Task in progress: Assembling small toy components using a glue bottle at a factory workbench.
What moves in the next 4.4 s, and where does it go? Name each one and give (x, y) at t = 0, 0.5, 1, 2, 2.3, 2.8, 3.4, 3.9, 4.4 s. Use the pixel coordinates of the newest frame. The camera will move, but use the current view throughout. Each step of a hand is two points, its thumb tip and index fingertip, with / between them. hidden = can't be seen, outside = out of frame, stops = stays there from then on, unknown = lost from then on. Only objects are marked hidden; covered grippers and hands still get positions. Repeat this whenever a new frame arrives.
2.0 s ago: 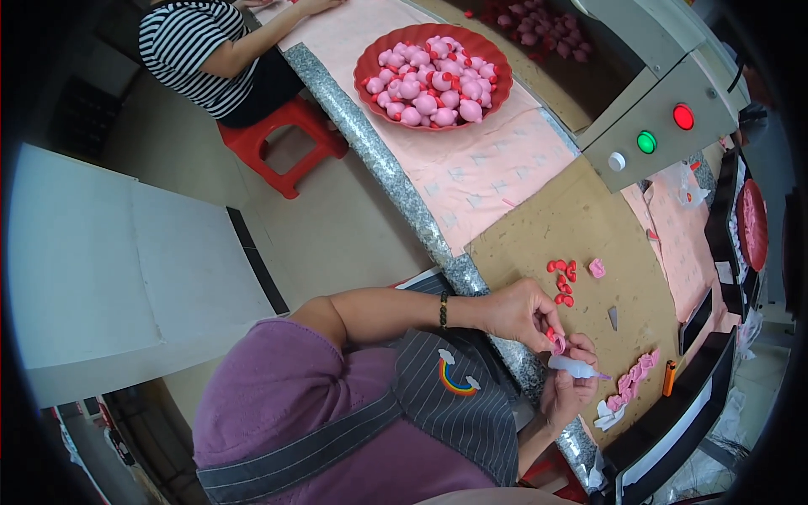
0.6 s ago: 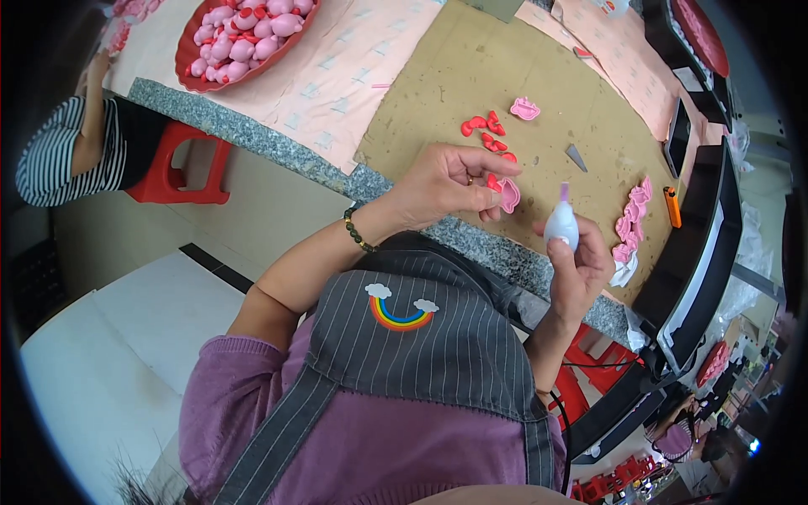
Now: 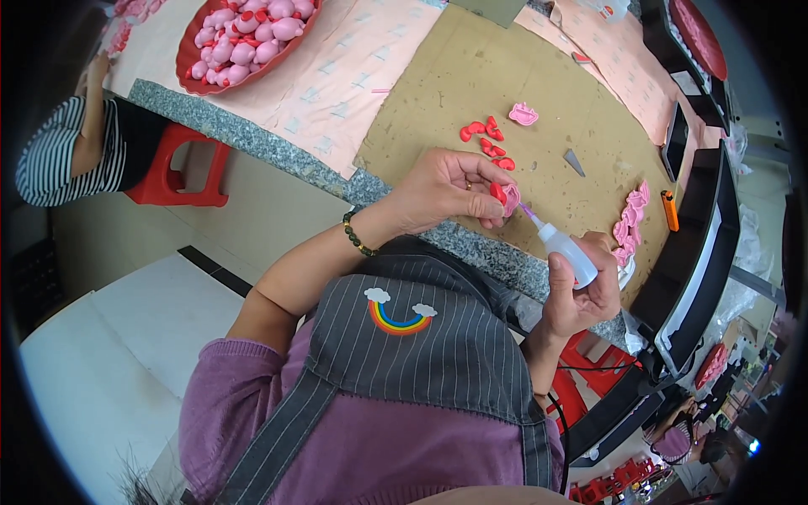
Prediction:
pink toy shell with red feet: (508, 198) (507, 199) (507, 199) (507, 198) (507, 197) (507, 192) (505, 182) stops

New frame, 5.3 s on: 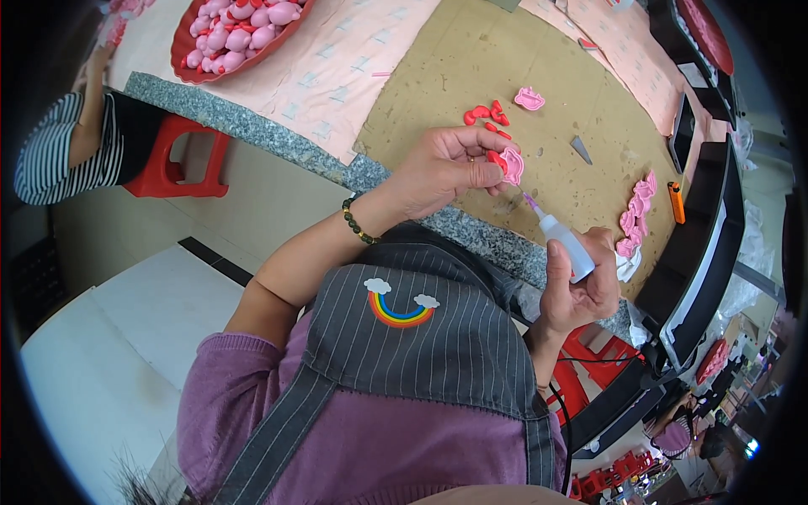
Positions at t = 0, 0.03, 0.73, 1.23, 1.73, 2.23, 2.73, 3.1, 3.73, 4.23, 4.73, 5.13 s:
small glue bottle with purple nozzle: (566, 246) (566, 246) (564, 249) (559, 246) (595, 241) (559, 239) (564, 266) (561, 251) (542, 251) (532, 257) (626, 249) (639, 209)
pink toy shell with red feet: (509, 165) (509, 165) (512, 173) (511, 176) (513, 174) (523, 208) (520, 229) (522, 223) (529, 212) (518, 220) (506, 197) (517, 187)
left hand: (498, 169)/(514, 147) (498, 168)/(514, 146) (502, 187)/(518, 153) (501, 193)/(517, 158) (505, 191)/(516, 160) (511, 212)/(547, 169) (512, 227)/(547, 196) (513, 230)/(540, 182) (518, 213)/(516, 157) (508, 220)/(523, 155) (497, 196)/(515, 159) (500, 186)/(517, 166)
right hand: (556, 239)/(571, 235) (556, 240)/(572, 235) (554, 243)/(569, 237) (548, 243)/(565, 235) (575, 235)/(589, 220) (526, 215)/(535, 203) (517, 244)/(535, 230) (521, 234)/(537, 217) (525, 222)/(545, 193) (523, 232)/(531, 197) (623, 223)/(629, 217) (638, 197)/(646, 198)

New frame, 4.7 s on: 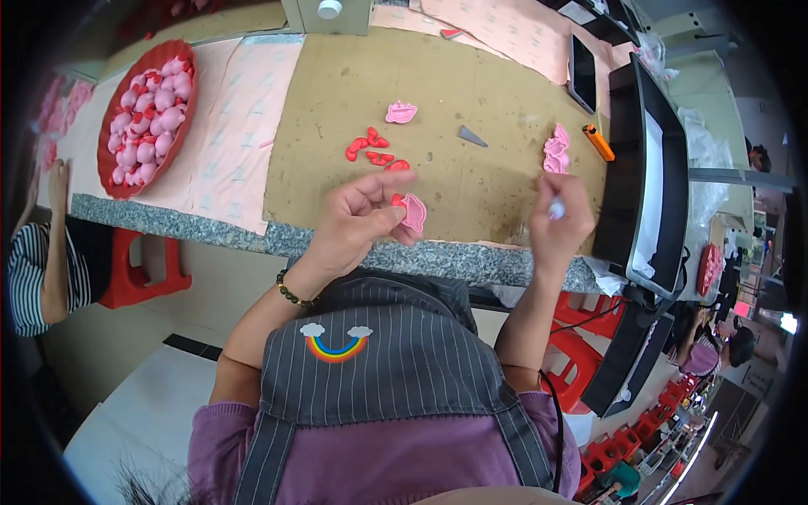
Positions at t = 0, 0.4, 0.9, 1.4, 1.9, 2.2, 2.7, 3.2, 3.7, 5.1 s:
small glue bottle with purple nozzle: (555, 210) (562, 165) (509, 211) (493, 222) (484, 232) (496, 230) (478, 236) (476, 238) (468, 241) (458, 253)
pink toy shell with red feet: (410, 211) (418, 197) (415, 193) (417, 192) (420, 195) (424, 197) (426, 204) (426, 210) (424, 211) (424, 226)
rounded pink toy half shell: hidden hidden (471, 199) (473, 203) (465, 209) (466, 207) (440, 204) (436, 207) (432, 204) (431, 222)
left hand: (400, 214)/(408, 172) (401, 203)/(413, 177) (372, 178)/(407, 173) (381, 174)/(410, 178) (388, 189)/(414, 175) (402, 202)/(419, 179) (410, 208)/(427, 185) (416, 213)/(429, 191) (417, 217)/(428, 192) (415, 225)/(419, 214)
right hand: (543, 186)/(546, 179) (555, 154)/(565, 151) (484, 202)/(480, 187) (482, 210)/(477, 197) (471, 219)/(473, 201) (470, 215)/(474, 198) (446, 216)/(449, 200) (444, 220)/(447, 200) (429, 221)/(439, 193) (413, 241)/(430, 207)

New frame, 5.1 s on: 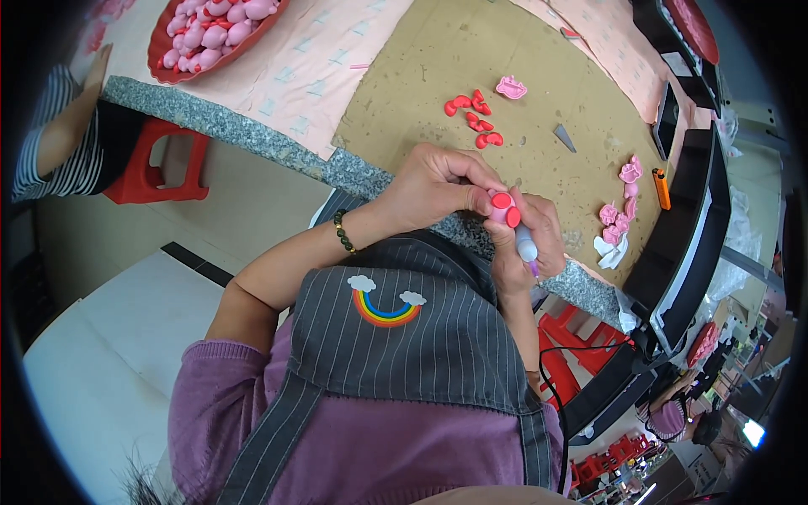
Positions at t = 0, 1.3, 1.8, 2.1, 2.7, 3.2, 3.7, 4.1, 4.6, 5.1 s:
small glue bottle with purple nozzle: (525, 245) (515, 249) (515, 247) (522, 232) (523, 247) (530, 232) (546, 239) (544, 231) stops
rounded pink toy half shell: (509, 206) (498, 214) (498, 214) (503, 205) (501, 212) (516, 198) (507, 198) (499, 199) stops
left hand: (491, 203)/(498, 194) (489, 208)/(492, 195) (488, 207)/(493, 193) (494, 209)/(502, 187) (487, 215)/(494, 202) (499, 182)/(502, 175) (496, 195)/(505, 184) (486, 204)/(494, 185) (482, 203)/(492, 152) (482, 202)/(497, 151)
right hand: (485, 219)/(513, 191) (478, 221)/(510, 214) (478, 220)/(509, 213) (489, 211)/(511, 189) (472, 228)/(506, 196) (487, 205)/(520, 184) (517, 209)/(517, 191) (508, 211)/(505, 197) stops

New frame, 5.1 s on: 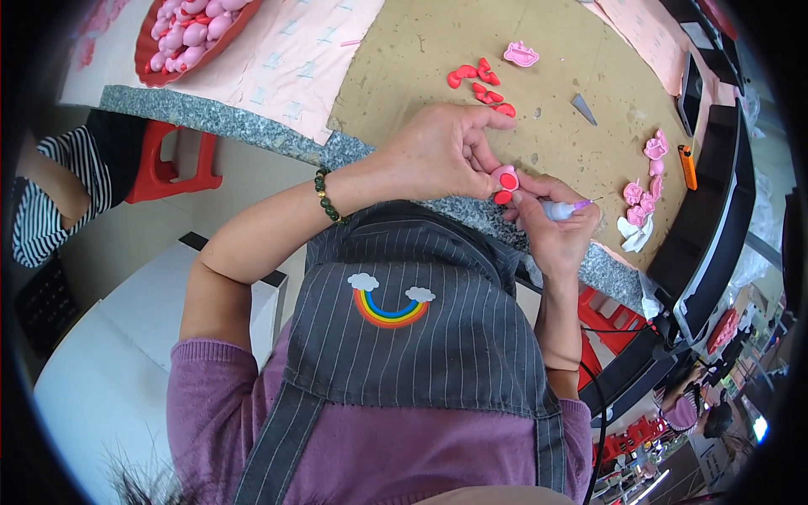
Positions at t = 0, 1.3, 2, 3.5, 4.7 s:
small glue bottle with purple nozzle: (558, 211) (555, 229) (572, 164) (496, 213) (560, 204)
pink toy shell with red feet: (502, 184) (515, 209) (436, 68) hidden hidden
rounded pink toy half shell: (508, 178) (523, 206) (438, 60) hidden hidden
hollow pink toy half shell: (520, 54) (520, 54) (520, 54) (433, 110) (513, 174)
red toy feet piece: (502, 110) (502, 110) (502, 110) (489, 162) (528, 172)
left hand: (494, 182)/(509, 125) (509, 213)/(522, 194) (435, 83)/(430, 57) (431, 110)/(443, 97) (509, 173)/(517, 166)
right hand: (517, 189)/(514, 175) (510, 229)/(530, 196) (536, 143)/(535, 130) (500, 186)/(500, 173) (518, 174)/(532, 159)

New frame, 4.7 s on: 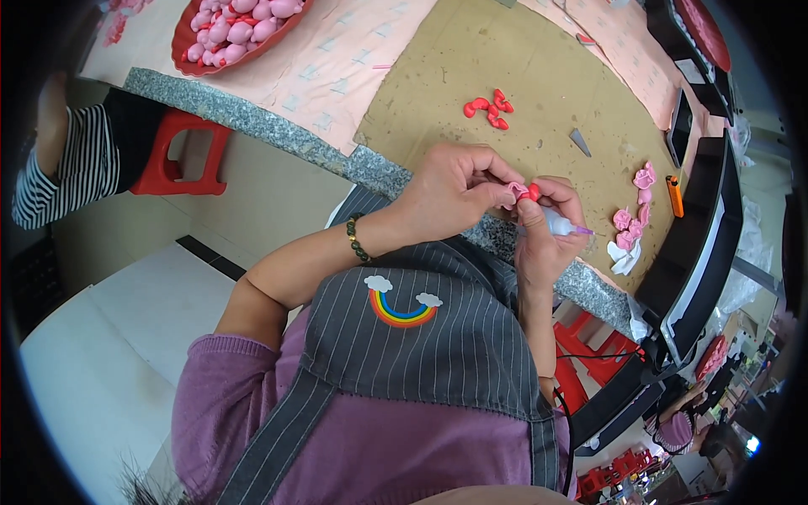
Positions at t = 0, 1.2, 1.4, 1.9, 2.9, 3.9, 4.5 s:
small glue bottle with purple nozzle: (557, 223) (551, 228) (550, 229) (549, 224) (573, 214) (569, 224) (563, 225)
hollow pink toy half shell: (516, 194) (521, 190) (519, 191) (516, 195) (519, 168) (514, 175) (513, 175)
red toy feet piece: (530, 193) (507, 185) (504, 184) (504, 185) (504, 160) (502, 167) (501, 167)
left hand: (513, 194)/(520, 189) (503, 198)/(517, 181) (503, 195)/(517, 176) (502, 195)/(515, 177) (504, 172)/(519, 154) (502, 180)/(516, 163) (503, 177)/(517, 163)
right hand: (520, 196)/(533, 183) (522, 197)/(529, 179) (523, 196)/(530, 182) (518, 198)/(521, 186) (562, 219)/(571, 192) (551, 217)/(571, 211) (547, 218)/(567, 212)

